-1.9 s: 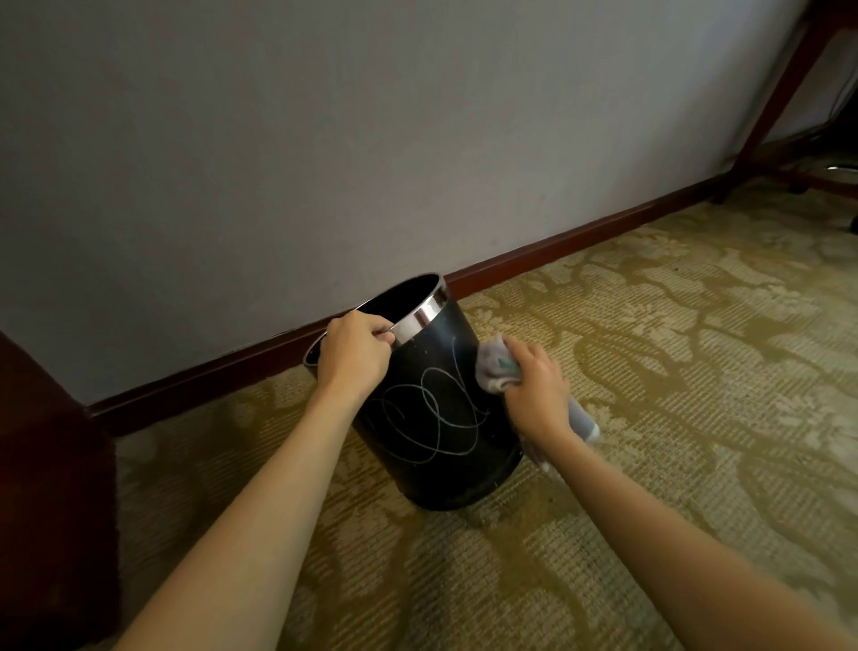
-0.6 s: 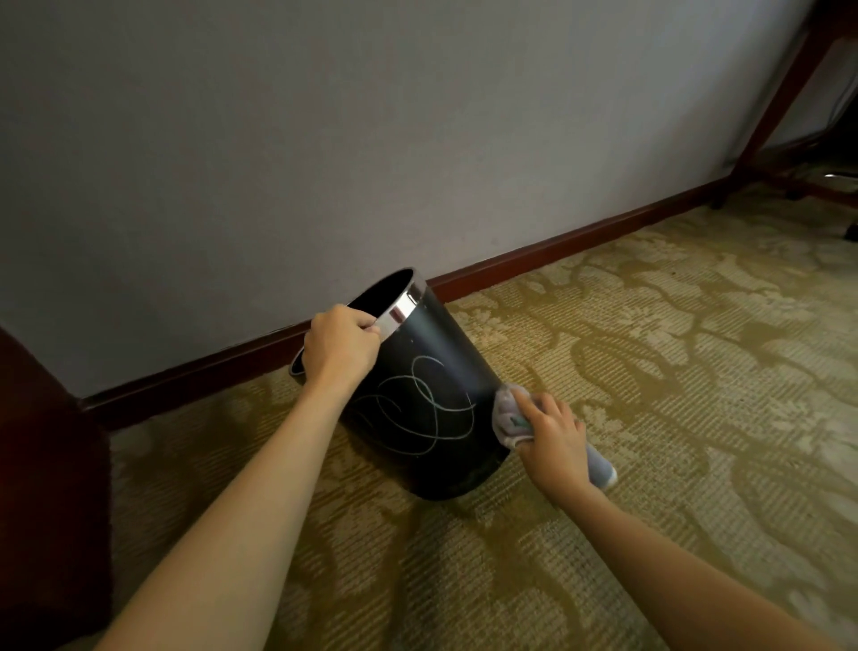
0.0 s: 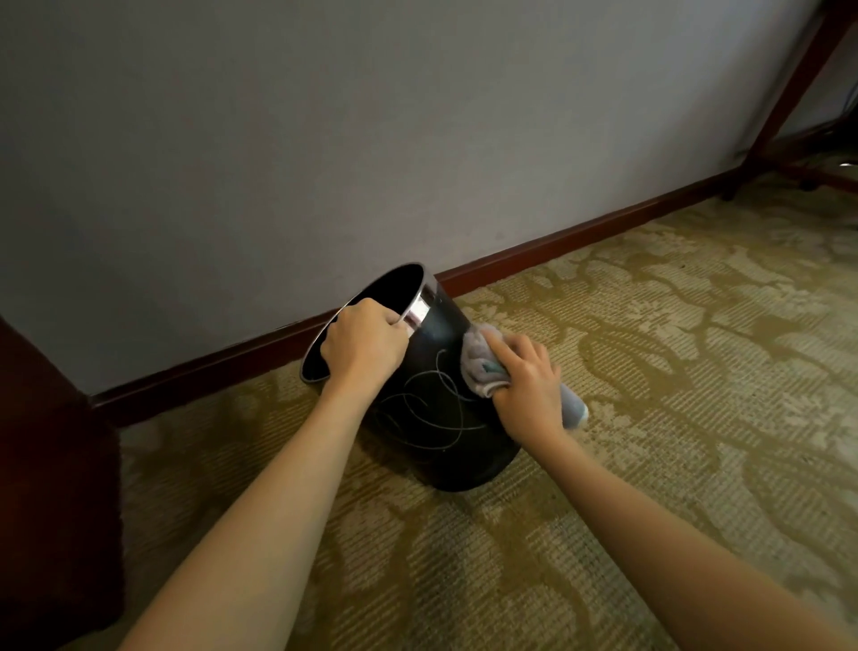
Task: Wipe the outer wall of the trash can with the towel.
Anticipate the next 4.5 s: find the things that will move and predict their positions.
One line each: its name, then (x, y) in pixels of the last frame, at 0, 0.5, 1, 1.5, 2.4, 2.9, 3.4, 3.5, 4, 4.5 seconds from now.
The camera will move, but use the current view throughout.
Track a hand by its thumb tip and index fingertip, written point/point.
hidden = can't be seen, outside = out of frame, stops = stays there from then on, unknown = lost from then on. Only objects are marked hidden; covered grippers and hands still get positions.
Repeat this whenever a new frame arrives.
black trash can with silver rim: (421, 381) (408, 376) (411, 374) (431, 369) (426, 366) (427, 365) (427, 362) (431, 362) (435, 370) (442, 372)
folded gray towel: (512, 378) (542, 431) (542, 424) (498, 331) (497, 366) (509, 378) (548, 445) (547, 442) (537, 415) (502, 339)
left hand: (387, 325)/(391, 348) (371, 324)/(368, 326) (324, 361)/(340, 358) (371, 349)/(385, 331) (381, 340)/(388, 324) (390, 344)/(399, 326) (379, 340)/(386, 323) (390, 341)/(396, 324) (406, 354)/(423, 345) (385, 356)/(407, 343)
right hand: (498, 376)/(486, 330) (523, 410)/(512, 372) (523, 403)/(514, 367) (488, 326)/(477, 278) (489, 377)/(476, 322) (494, 374)/(488, 321) (533, 426)/(533, 384) (535, 416)/(531, 377) (537, 388)/(541, 361) (496, 302)/(511, 279)

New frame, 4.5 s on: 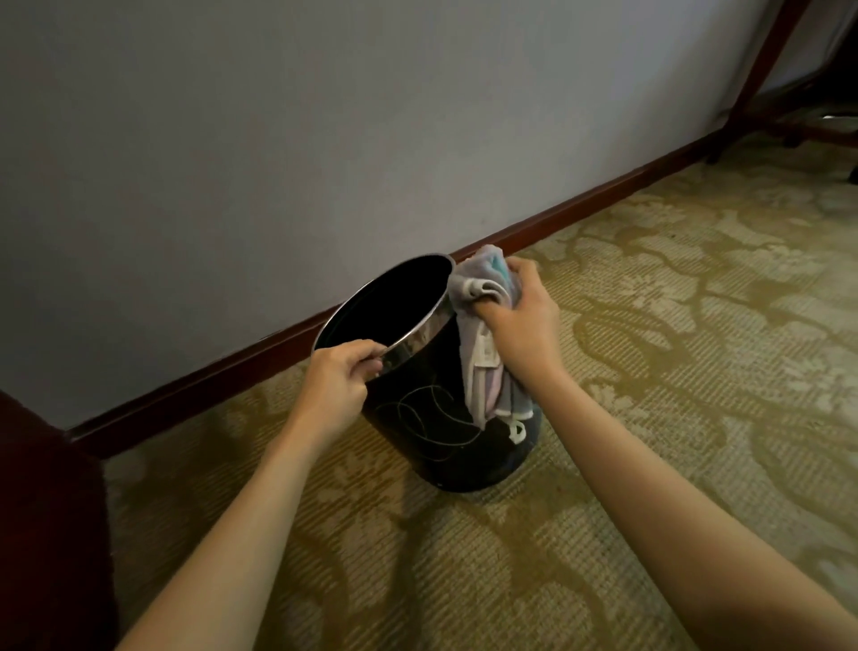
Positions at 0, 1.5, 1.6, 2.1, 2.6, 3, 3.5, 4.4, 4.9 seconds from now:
black trash can with silver rim: (429, 376) (440, 384) (440, 382) (439, 390) (415, 396) (413, 393) (422, 391) (402, 378) (401, 375)
folded gray towel: (489, 336) (522, 342) (518, 338) (550, 426) (507, 401) (520, 422) (496, 372) (449, 369) (503, 422)
left hand: (367, 364)/(389, 348) (387, 375)/(413, 360) (386, 372)/(414, 355) (418, 348)/(436, 358) (398, 317)/(410, 325) (342, 347)/(361, 339) (340, 352)/(368, 339) (329, 354)/(345, 336) (339, 359)/(349, 336)
right hand: (479, 297)/(493, 270) (519, 298)/(536, 266) (517, 295)/(538, 259) (534, 382)/(539, 355) (492, 393)/(489, 343) (507, 417)/(504, 365) (484, 358)/(477, 302) (433, 355)/(422, 307) (480, 392)/(470, 354)

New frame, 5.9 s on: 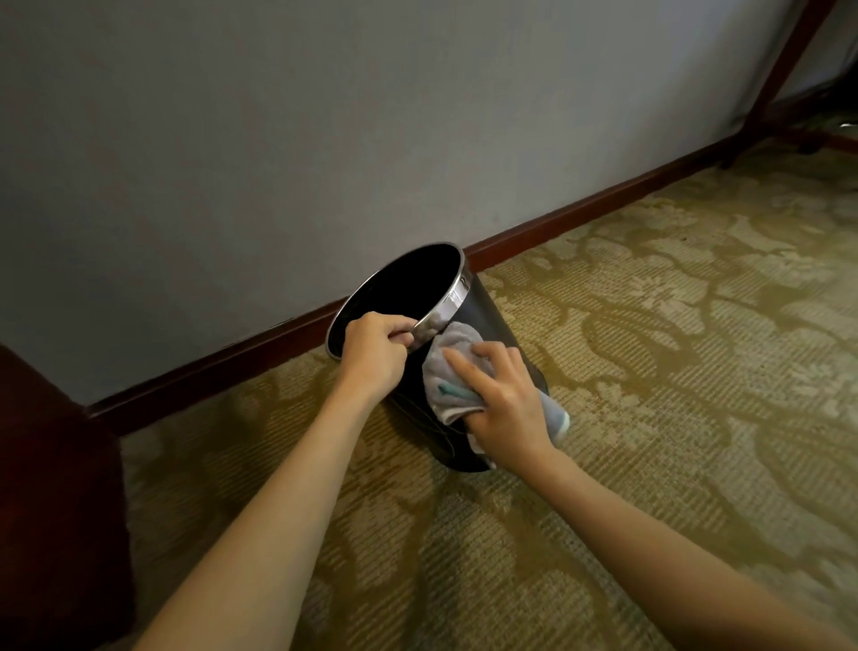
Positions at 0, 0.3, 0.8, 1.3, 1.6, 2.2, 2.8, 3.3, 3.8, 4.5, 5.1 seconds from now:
black trash can with silver rim: (436, 356) (433, 355) (415, 375) (387, 374) (391, 375) (414, 365) (420, 360) (415, 359) (412, 358) stops
folded gray towel: (477, 391) (533, 452) (539, 431) (508, 430) (508, 436) (526, 442) (536, 434) (477, 389) (504, 426) (527, 438) (507, 450)
left hand: (401, 333)/(414, 319) (387, 333)/(398, 316) (383, 323)/(391, 332) (329, 326)/(353, 309) (343, 340)/(358, 304) (359, 364)/(387, 348) (366, 348)/(395, 336) (372, 343)/(396, 335) (374, 338)/(395, 331) (357, 338)/(376, 324) (351, 345)/(371, 330)
right hand: (465, 387)/(448, 349) (507, 475)/(485, 434) (518, 405)/(516, 362) (492, 401)/(486, 363) (496, 396)/(496, 362) (516, 393)/(521, 371) (523, 422)/(512, 384) (466, 391)/(456, 343) (489, 406)/(479, 366) (498, 448)/(480, 408) (462, 471)/(440, 446)

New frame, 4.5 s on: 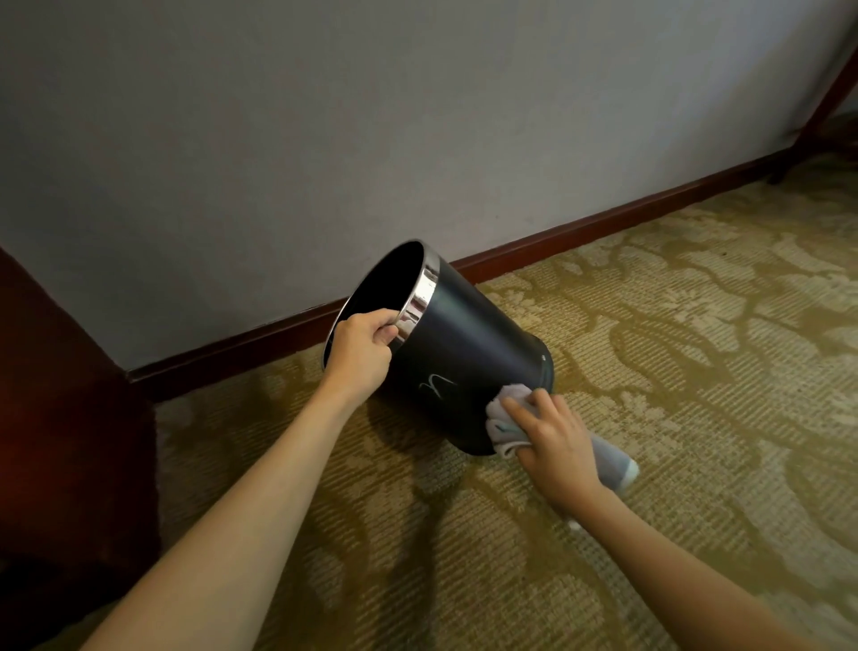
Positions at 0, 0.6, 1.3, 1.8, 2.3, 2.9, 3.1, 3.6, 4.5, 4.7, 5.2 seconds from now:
black trash can with silver rim: (440, 348) (439, 344) (445, 348) (438, 355) (436, 359) (447, 365) (450, 366) (472, 378) (440, 412) (430, 417) (426, 426)
folded gray towel: (550, 439) (529, 449) (514, 431) (532, 428) (509, 366) (494, 322) (550, 385) (543, 337) (540, 474) (542, 468) (535, 415)
left hand: (390, 324)/(409, 313) (384, 331)/(404, 319) (388, 328)/(412, 323) (368, 335)/(394, 330) (364, 349)/(391, 351) (388, 358)/(411, 367) (390, 358)/(407, 369) (405, 367)/(430, 378) (448, 318)/(446, 311) (432, 334)/(430, 336) (394, 353)/(395, 356)
right hand: (519, 446)/(505, 405) (482, 465)/(462, 438) (502, 435)/(480, 388) (542, 387)/(558, 358) (511, 322)/(520, 287) (490, 270)/(485, 251) (551, 341)/(546, 348) (543, 289)/(536, 285) (541, 412)/(545, 413) (527, 400)/(526, 391) (521, 362)/(525, 376)

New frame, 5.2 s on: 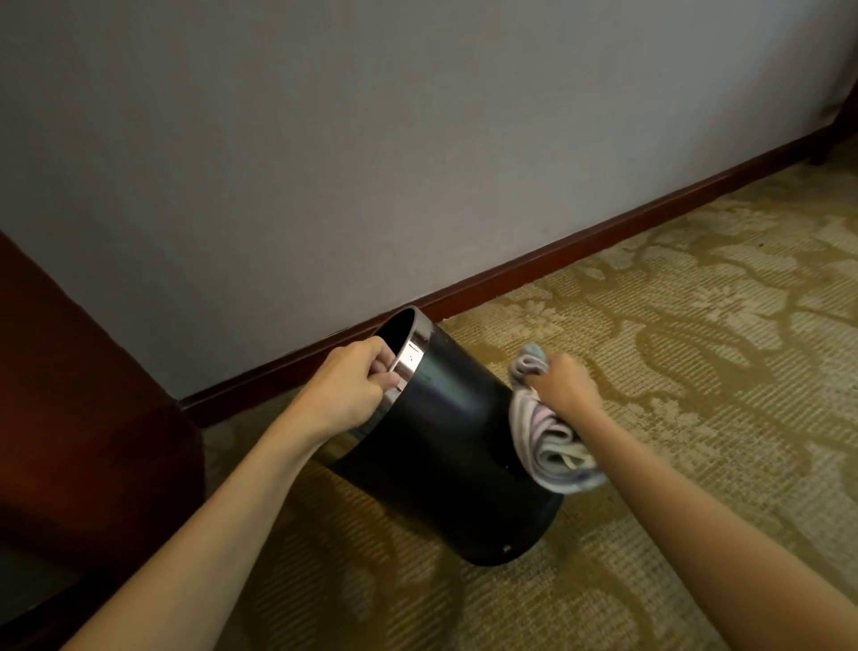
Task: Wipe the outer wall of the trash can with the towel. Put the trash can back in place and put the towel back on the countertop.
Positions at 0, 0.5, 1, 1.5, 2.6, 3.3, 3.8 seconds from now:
black trash can with silver rim: (438, 440) (457, 441) (471, 434) (499, 421) (547, 398) (547, 398) hidden
folded gray towel: (548, 425) (527, 397) (585, 421) (675, 404) (725, 247) hidden hidden
left hand: (399, 373)/(399, 376) (416, 368)/(417, 372) (474, 343)/(471, 346) (530, 332)/(523, 329) (550, 240)/(580, 240) unknown
right hand: (531, 374)/(537, 388) (508, 344)/(510, 344) (570, 368)/(575, 375) (659, 347)/(668, 346) (724, 187)/(744, 147) unknown

